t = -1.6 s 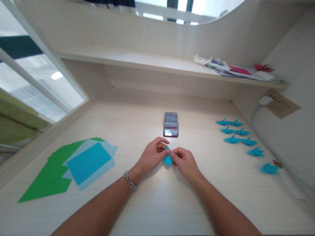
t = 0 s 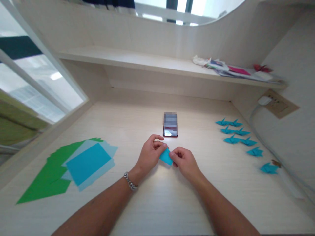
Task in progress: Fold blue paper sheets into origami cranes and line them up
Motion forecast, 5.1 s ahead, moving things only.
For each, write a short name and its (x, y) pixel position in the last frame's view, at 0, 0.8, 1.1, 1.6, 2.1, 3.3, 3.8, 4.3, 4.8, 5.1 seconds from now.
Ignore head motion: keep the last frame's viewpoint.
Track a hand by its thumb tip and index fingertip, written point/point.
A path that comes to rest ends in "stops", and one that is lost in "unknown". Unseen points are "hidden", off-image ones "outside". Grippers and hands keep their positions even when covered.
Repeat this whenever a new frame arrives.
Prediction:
partly folded blue origami paper: (166, 157) (168, 154) (168, 154) (169, 149) (171, 153) (171, 156) stops
left hand: (167, 145)/(163, 140) (170, 147)/(169, 150) (169, 147)/(168, 150) (174, 153)/(173, 152) (174, 153)/(173, 153) (172, 154)/(174, 153) (173, 155)/(174, 155) (173, 156)/(174, 155) (173, 156)/(174, 154) (171, 152)/(175, 150)
right hand: (169, 154)/(172, 159) (175, 156)/(172, 158) (175, 157)/(172, 157) (174, 150)/(174, 153) (175, 150)/(177, 150) (176, 153)/(176, 149) (177, 153)/(177, 149) (179, 151)/(176, 150) (175, 153)/(175, 155) (176, 151)/(176, 153)

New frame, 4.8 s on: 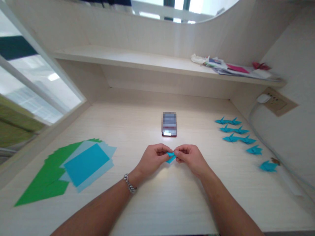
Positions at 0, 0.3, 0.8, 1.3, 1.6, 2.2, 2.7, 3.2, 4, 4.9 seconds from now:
left hand: (172, 156)/(173, 153) (170, 151)/(174, 150) (172, 152)/(174, 152) (171, 152)/(173, 149) (172, 152)/(173, 148) (172, 152)/(172, 147) (173, 153)/(173, 153) stops

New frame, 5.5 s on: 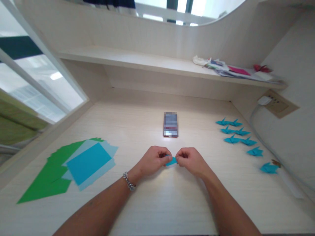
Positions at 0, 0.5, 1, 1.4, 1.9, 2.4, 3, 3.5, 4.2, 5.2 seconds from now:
partly folded blue origami paper: (171, 161) (171, 154) (174, 154) (172, 149) (173, 145) (174, 148) (174, 147) (172, 147) stops
left hand: (171, 158)/(171, 162) (171, 152)/(171, 156) (173, 158)/(177, 151) (172, 149)/(174, 151) (173, 146)/(173, 148) (174, 146)/(172, 150) (174, 144)/(173, 146) (171, 143)/(171, 145) stops
right hand: (180, 160)/(177, 162) (176, 149)/(176, 151) (178, 146)/(177, 148) (174, 148)/(176, 146) (178, 143)/(176, 139) (177, 144)/(176, 143) (179, 144)/(177, 144) (179, 145)/(175, 142) (178, 145)/(174, 144) (177, 145)/(174, 145)

